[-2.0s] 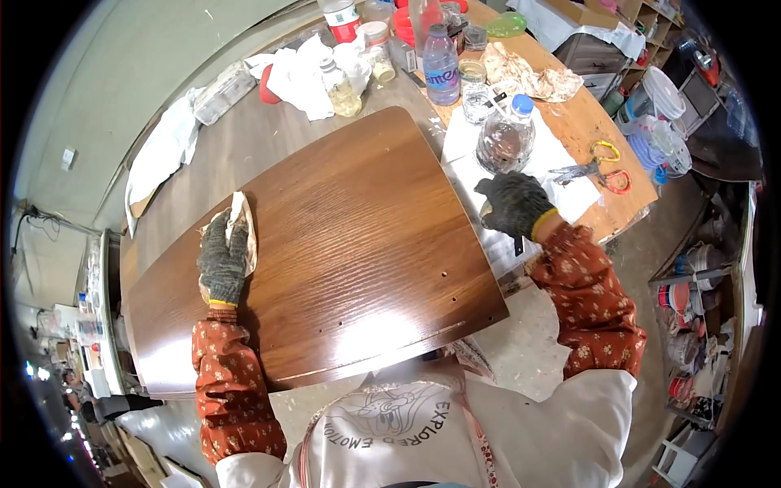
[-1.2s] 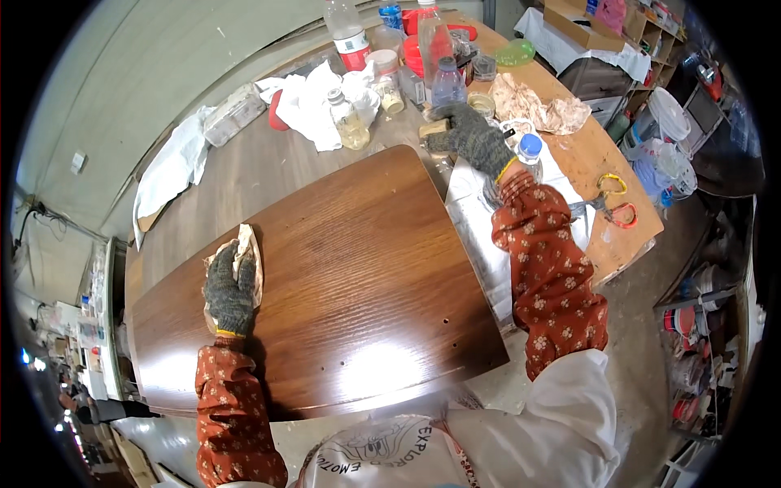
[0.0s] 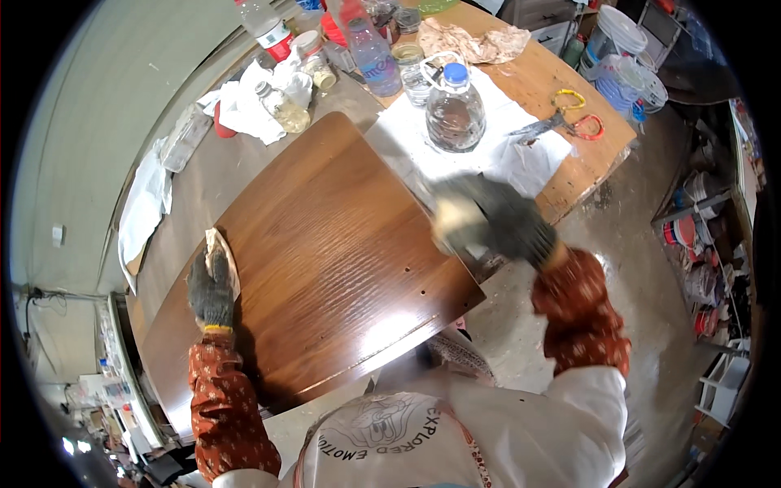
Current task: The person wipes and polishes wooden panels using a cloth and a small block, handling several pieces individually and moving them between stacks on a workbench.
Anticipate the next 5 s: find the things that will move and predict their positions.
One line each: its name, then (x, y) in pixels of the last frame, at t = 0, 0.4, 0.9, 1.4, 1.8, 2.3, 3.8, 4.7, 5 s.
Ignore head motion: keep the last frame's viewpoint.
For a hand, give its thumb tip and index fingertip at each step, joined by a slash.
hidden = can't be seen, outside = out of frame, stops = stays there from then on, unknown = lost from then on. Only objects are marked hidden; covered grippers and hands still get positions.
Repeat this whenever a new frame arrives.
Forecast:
stained beige wiping cloth: (221, 256) (398, 185) (365, 133) (407, 168) (430, 302) (212, 322) (211, 358) stops
small tan block: (454, 222) (551, 287) (587, 302) (576, 373) (528, 397) (383, 358) (505, 260) (283, 400) (268, 410)
left hand: (225, 252)/(215, 240) (405, 188)/(409, 172) (367, 144)/(369, 122) (434, 177)/(439, 143) (435, 321)/(470, 281) (213, 337)/(210, 316) (212, 372)/(199, 348) stops
right hand: (446, 232)/(434, 192) (547, 304)/(555, 251) (594, 310)/(598, 274) (570, 389)/(601, 348) (510, 402)/(555, 376) (369, 369)/(380, 354) (480, 263)/(521, 255) (284, 398)/(287, 389) (263, 413)/(265, 399)

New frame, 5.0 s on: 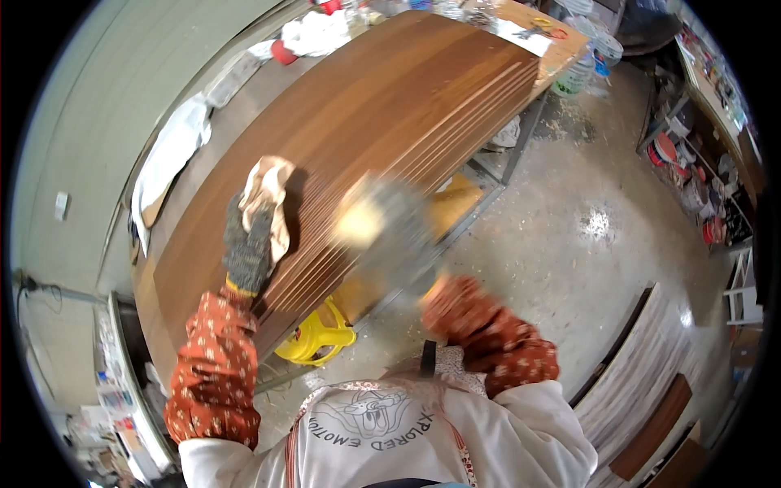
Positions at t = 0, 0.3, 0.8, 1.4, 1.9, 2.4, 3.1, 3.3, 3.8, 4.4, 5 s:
stained beige wiping cloth: (269, 199) (199, 283) (209, 403) (225, 419) (232, 414) (240, 419) (225, 423) (194, 356) (261, 287) (456, 109) (514, 27)
small tan block: (358, 220) (319, 253) (295, 289) (214, 372) (198, 378) (196, 364) (147, 297) (166, 294) (583, 340) (645, 310) (672, 199)
left hand: (264, 208)/(250, 192) (198, 291)/(188, 276) (214, 410)/(198, 403) (222, 418)/(216, 410) (238, 425)/(231, 420) (246, 431)/(241, 427) (223, 429)/(210, 418) (192, 369)/(181, 347) (266, 303)/(269, 279) (454, 116)/(468, 91) (514, 29)/(523, 16)
right hand: (345, 239)/(361, 188) (307, 258)/(323, 218) (280, 294)/(298, 267) (227, 377)/(201, 366) (210, 375)/(181, 371) (204, 364)/(192, 370) (154, 303)/(139, 288) (179, 305)/(152, 279) (563, 346)/(606, 327) (636, 312)/(655, 304) (668, 199)/(679, 196)

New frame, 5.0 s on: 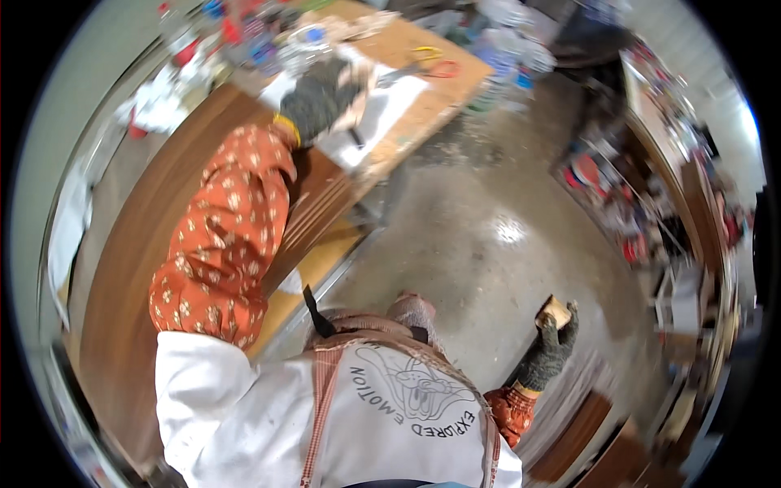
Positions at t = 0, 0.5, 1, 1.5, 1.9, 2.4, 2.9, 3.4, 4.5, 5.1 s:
stained beige wiping cloth: (353, 95) (318, 174) (164, 364) (170, 364) (144, 434) (293, 271) (329, 275) (295, 459) (335, 478) outside
small tan block: (555, 312) (487, 105) (347, 114) (288, 132) (313, 108) (205, 99) (184, 123) (204, 248) (262, 454) outside
glossy brown wooden panel: (171, 226) (171, 226) (171, 226) (171, 226) (171, 226) (171, 226) (151, 298) (167, 410) outside outside
left hand: (354, 97)/(370, 74) (364, 123)/(351, 98) (165, 361)/(159, 361) (177, 355)/(156, 352) (146, 429)/(140, 434) (315, 268)/(286, 239) (283, 266)/(289, 268) (261, 456)/(246, 453) (312, 485)/(299, 484) outside
right hand: (547, 318)/(568, 305) (493, 116)/(489, 90) (355, 126)/(340, 90) (296, 140)/(278, 112) (325, 116)/(312, 97) (209, 109)/(195, 100) (181, 129)/(182, 119) (205, 260)/(196, 240) (287, 454)/(243, 464) outside

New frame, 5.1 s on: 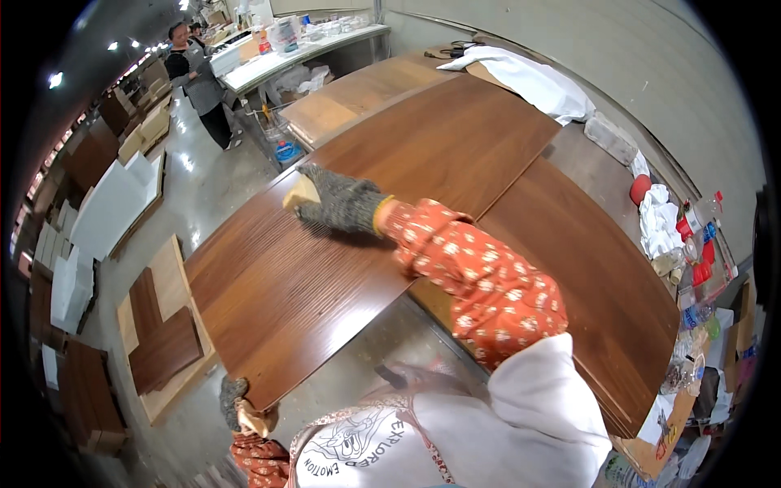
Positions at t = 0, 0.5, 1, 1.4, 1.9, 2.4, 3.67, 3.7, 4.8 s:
stained beige wiping cloth: (253, 418) (175, 315) (210, 168) (265, 164) (283, 170) (295, 190) (267, 159) (268, 157) (353, 176)
small tan block: (301, 193) (331, 106) (432, 100) (536, 146) (546, 165) (299, 166) (446, 269) (475, 295) (592, 396)
glossy brown wooden panel: (372, 213) (387, 177) (386, 154) (421, 181) (430, 190) (423, 173) (447, 197) (447, 197) (522, 278)
left hand: (236, 381)/(244, 365) (186, 273)/(191, 266) (263, 155)/(273, 142) (273, 164)/(285, 145) (292, 161)/(305, 157) (304, 190)/(306, 184) (275, 152)/(271, 137) (271, 149)/(268, 134) (361, 154)/(364, 142)
right hand: (297, 220)/(299, 177) (327, 111)/(346, 102) (421, 100)/(433, 106) (528, 142)/(544, 143) (531, 179)/(544, 167) (296, 180)/(309, 143) (434, 277)/(464, 255) (469, 300)/(504, 286) (576, 385)/(612, 385)

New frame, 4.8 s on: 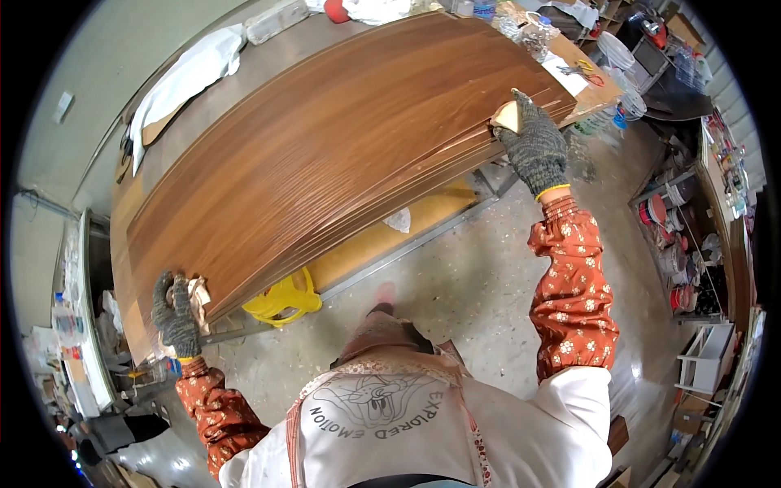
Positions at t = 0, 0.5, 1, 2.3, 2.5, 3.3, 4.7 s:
stained beige wiping cloth: (196, 300) (194, 252) (311, 76) (311, 128) (322, 123) (332, 124) (336, 160)
small tan block: (506, 117) (550, 98) (543, 145) (531, 122) (568, 104) (548, 114) (498, 67)
glossy brown wooden panel: (348, 152) (371, 127) (379, 143) (348, 146) (356, 138) (351, 128) (362, 123)
left hand: (177, 285)/(167, 276) (185, 232)/(183, 223) (321, 58)/(323, 66) (308, 116)/(296, 114) (319, 105)/(304, 106) (328, 101)/(311, 108) (385, 96)/(359, 103)
right hand: (487, 130)/(505, 94) (539, 113)/(545, 82) (534, 161)/(557, 121) (531, 138)/(531, 101) (562, 113)/(570, 85) (549, 125)/(545, 100) (511, 72)/(497, 54)

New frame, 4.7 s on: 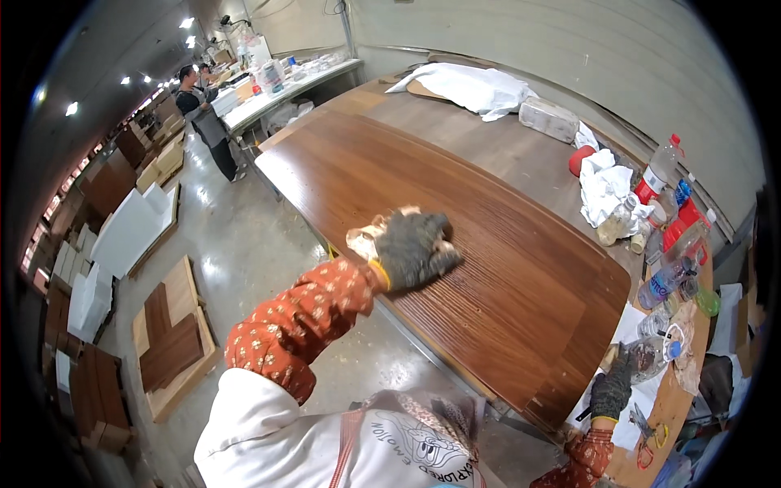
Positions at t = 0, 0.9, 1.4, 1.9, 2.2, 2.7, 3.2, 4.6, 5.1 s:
stained beige wiping cloth: (373, 235) (290, 182) (304, 203) (284, 183) (358, 258) (384, 283) (378, 252) (480, 350) (498, 377)
glossy brown wooden panel: (458, 250) (403, 205) stops
left hand: (456, 250)/(444, 232) (306, 176)/(300, 176) (325, 202)/(326, 197) (286, 181)/(283, 171) (378, 269)/(385, 263) (371, 267)/(383, 244) (326, 191)/(330, 177) (336, 195)/(335, 178) (324, 196)/(325, 182)
right hand: (608, 375)/(624, 350) (554, 323)/(563, 302) (558, 319)/(567, 300) (552, 316)/(561, 300) (546, 310)/(553, 293) (424, 311)/(456, 277) (363, 266)/(398, 224) (507, 337)/(493, 339) (507, 381)/(517, 356)

